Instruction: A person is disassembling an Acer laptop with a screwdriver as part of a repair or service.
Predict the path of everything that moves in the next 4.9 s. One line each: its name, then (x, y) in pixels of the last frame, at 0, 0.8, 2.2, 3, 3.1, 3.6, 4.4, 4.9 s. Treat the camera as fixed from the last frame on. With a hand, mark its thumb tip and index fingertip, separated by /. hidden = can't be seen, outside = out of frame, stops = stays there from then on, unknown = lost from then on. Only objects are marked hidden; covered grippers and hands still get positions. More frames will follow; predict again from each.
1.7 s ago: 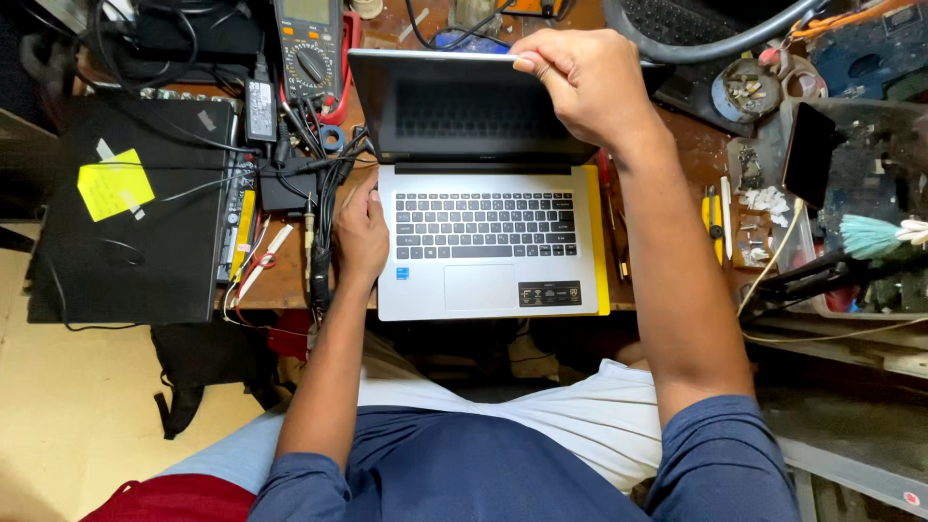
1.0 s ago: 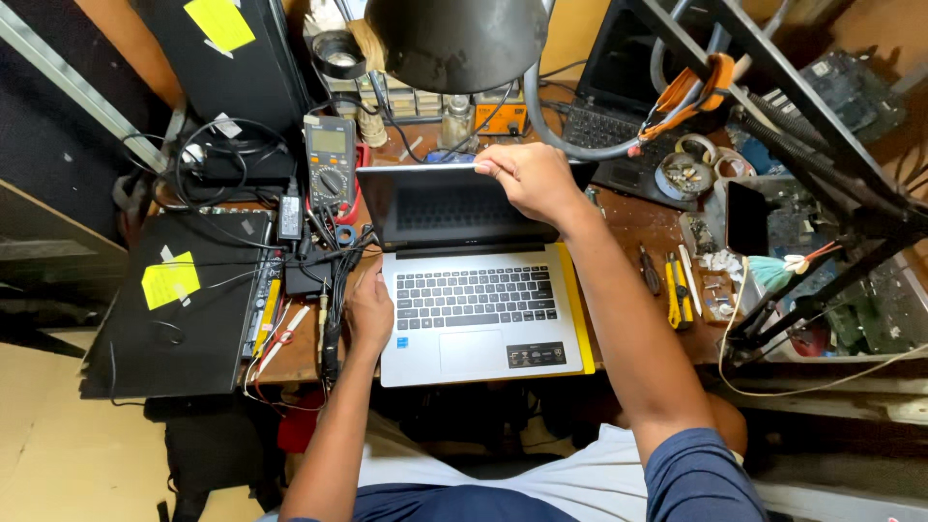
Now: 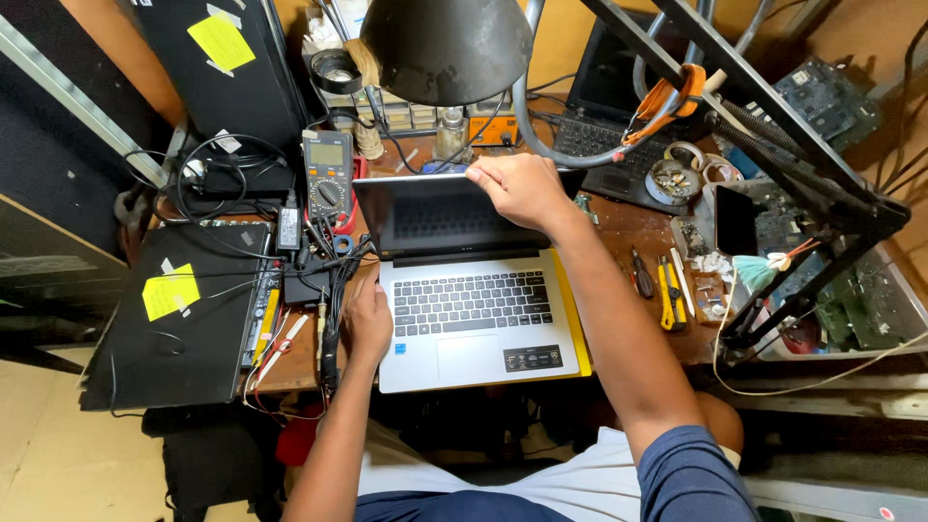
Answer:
silver Acer laptop with black underside: (470, 280) (475, 307) (468, 308) (475, 286) (480, 300) (480, 317) stops
left hand: (376, 291)/(380, 268) (331, 284)/(384, 260) (385, 288)/(391, 266) (370, 283)/(373, 311) (379, 286)/(383, 310) (393, 298)/(390, 292) (387, 300)/(387, 301) (436, 337)/(394, 297)
right hand: (470, 169)/(473, 183) (471, 349)/(464, 336) (477, 383)/(482, 340) (497, 228)/(492, 212) (492, 232)/(489, 226) (488, 258)/(483, 257) (492, 263)/(486, 255) (518, 335)/(538, 305)

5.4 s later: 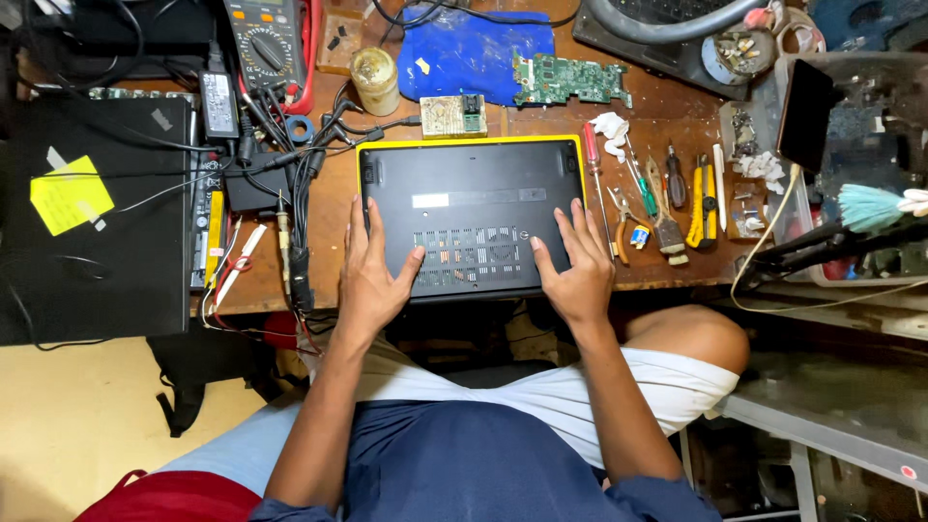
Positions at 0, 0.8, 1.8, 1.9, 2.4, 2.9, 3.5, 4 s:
red-handled screwdriver: (597, 178) (597, 178) (662, 207) (618, 222) (528, 250) (501, 292) (498, 282) (499, 267)
left hand: (422, 248)/(371, 199) (459, 236)/(426, 190) (454, 232)/(421, 189) (452, 232)/(420, 190) (450, 235)/(421, 195) (486, 297)/(503, 292) (488, 293)/(502, 284) (485, 291)/(497, 285)
right hand: (532, 239)/(556, 210) (605, 215)/(614, 224) (619, 225)/(630, 205) (577, 242)/(592, 224) (488, 268)/(497, 264) (459, 312)/(460, 284) (517, 277)/(505, 295) (527, 245)/(489, 269)

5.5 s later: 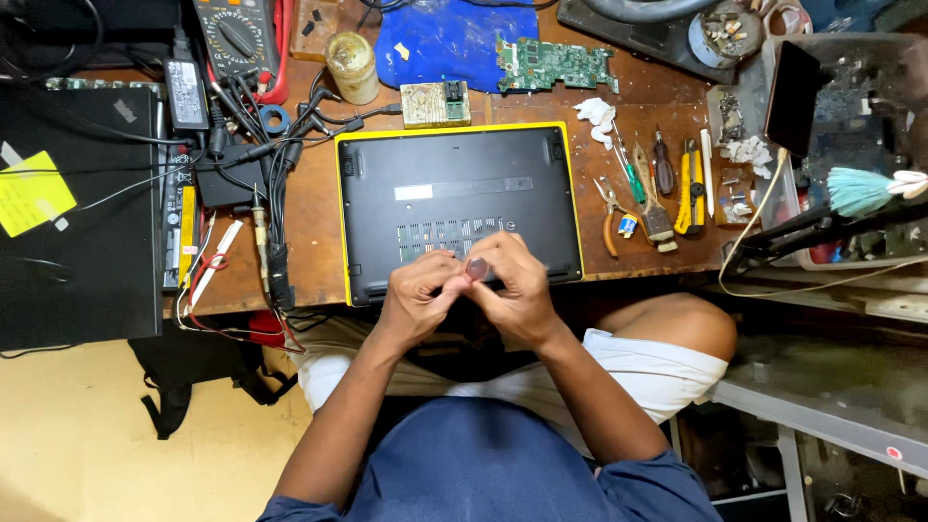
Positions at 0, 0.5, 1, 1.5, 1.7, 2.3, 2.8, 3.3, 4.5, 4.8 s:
red-handled screwdriver: (473, 271) (483, 271) (478, 273) (480, 268) (489, 270) (494, 261) (486, 262) (481, 262) (557, 237) (581, 239)
left hand: (472, 284)/(470, 291) (466, 277)/(475, 284) (472, 278)/(471, 280) (471, 272)/(467, 284) (471, 276)/(463, 287) (469, 276)/(471, 280) (464, 276)/(466, 282) (477, 294)/(455, 250) (469, 287)/(460, 279) (470, 270)/(469, 270)
right hand: (448, 298)/(461, 275) (474, 270)/(472, 292) (461, 268)/(466, 285) (460, 288)/(456, 277) (462, 283)/(462, 280) (462, 279)/(463, 263) (462, 271)/(450, 257) (459, 273)/(450, 261) (522, 251)/(507, 251) (556, 247)/(547, 242)

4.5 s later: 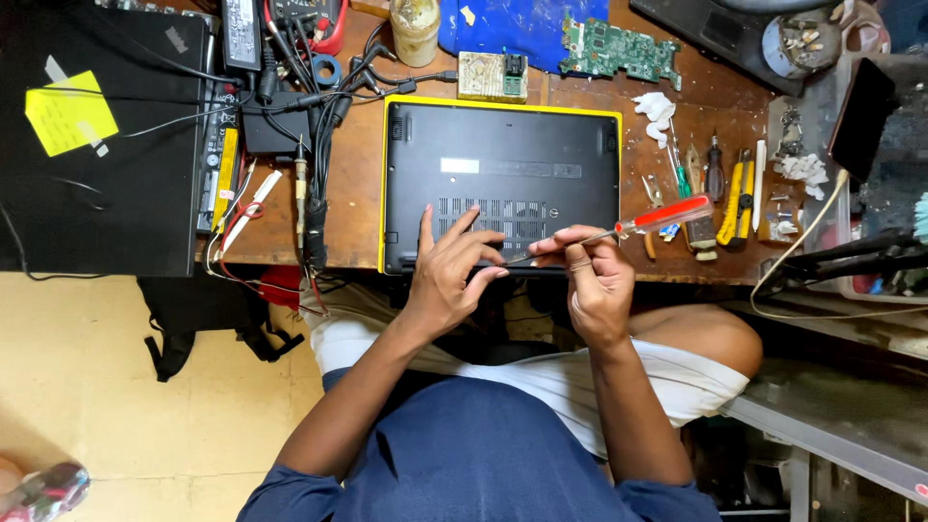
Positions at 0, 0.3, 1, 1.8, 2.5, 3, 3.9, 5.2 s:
red-handled screwdriver: (612, 232) (632, 238) (722, 268) (662, 268) (690, 268) (677, 285) (693, 285) (677, 273)
left hand: (509, 272)/(500, 262) (514, 254)/(513, 254) (568, 285)/(578, 225) (631, 283)/(645, 274) (648, 278)/(645, 275) (638, 282)/(633, 283) (637, 282)/(629, 281) (636, 282)/(641, 281)
right hand: (573, 242)/(557, 240) (605, 243)/(595, 236) (686, 257)/(676, 261) (647, 260)/(652, 254) (763, 281)/(727, 293) (774, 262)/(726, 296) (760, 328)/(750, 336) (732, 283)/(696, 294)

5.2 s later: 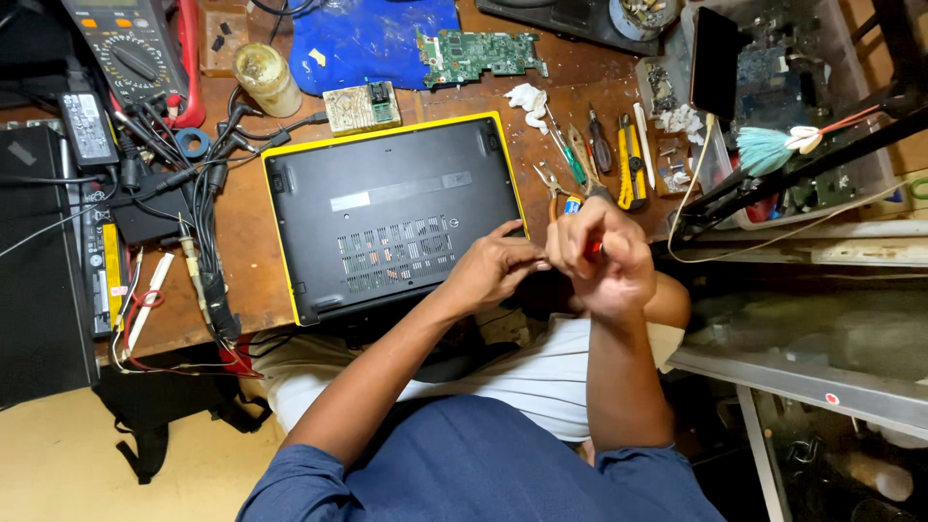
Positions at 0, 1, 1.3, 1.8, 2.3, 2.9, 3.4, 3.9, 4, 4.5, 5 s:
red-handled screwdriver: (568, 252) (570, 258) (573, 251) (570, 253) (576, 246) (570, 241) (578, 243) (568, 239) (569, 240) (575, 236) (609, 233)
left hand: (546, 268)/(551, 265) (541, 271)/(553, 268) (549, 263)/(559, 261) (546, 263)/(550, 266) (544, 259)/(549, 261) (548, 259)/(565, 252) (548, 257)/(571, 245) (557, 254)/(563, 249) (557, 256)/(559, 249) (539, 284)/(535, 234) (534, 272)/(526, 254)
right hand: (597, 255)/(575, 272) (587, 251)/(599, 283) (638, 213)/(592, 229) (535, 247)/(555, 247) (556, 248)/(541, 245) (603, 247)/(626, 187) (602, 244)/(609, 207) (585, 237)/(590, 207) (565, 273)/(586, 212) (558, 258)/(598, 196) (605, 228)/(693, 184)

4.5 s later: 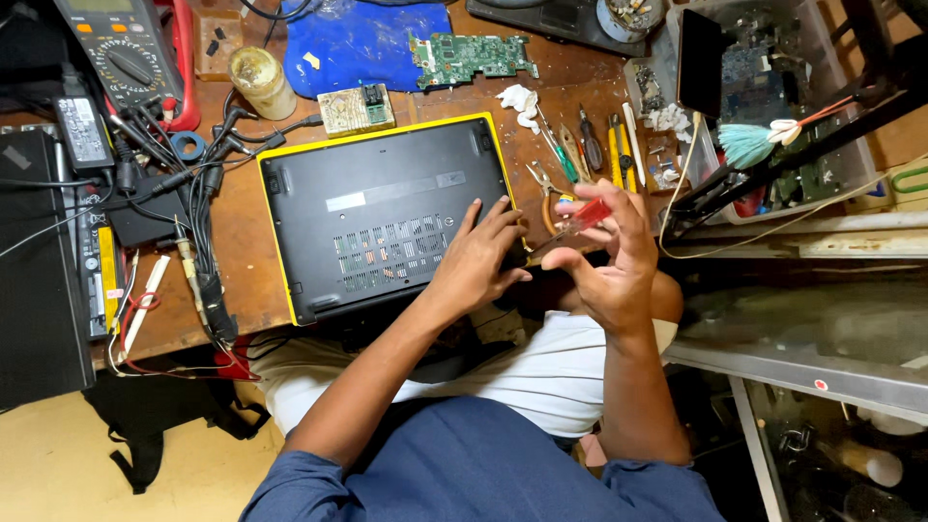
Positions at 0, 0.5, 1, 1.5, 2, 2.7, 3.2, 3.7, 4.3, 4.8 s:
red-handled screwdriver: (567, 231) (600, 228) (599, 216) (558, 143) (523, 130) (522, 129) (532, 130) (532, 130) (527, 135) (537, 129)
left hand: (533, 282)/(528, 232) (528, 270)/(520, 252) (522, 246)/(535, 227) (497, 231)/(478, 189) (515, 179)/(519, 136) (507, 168)/(515, 168) (516, 166)/(520, 164) (519, 165)/(523, 163) (518, 166)/(524, 158) (516, 166)/(519, 167)
right hand: (551, 252)/(588, 191) (596, 223)/(680, 179) (601, 203)/(693, 179) (556, 134)/(615, 98) (510, 121)/(543, 74) (556, 63)/(533, 92) (565, 74)/(524, 104) (564, 61)/(531, 75) (580, 77)/(552, 74) (540, 78)/(531, 71)

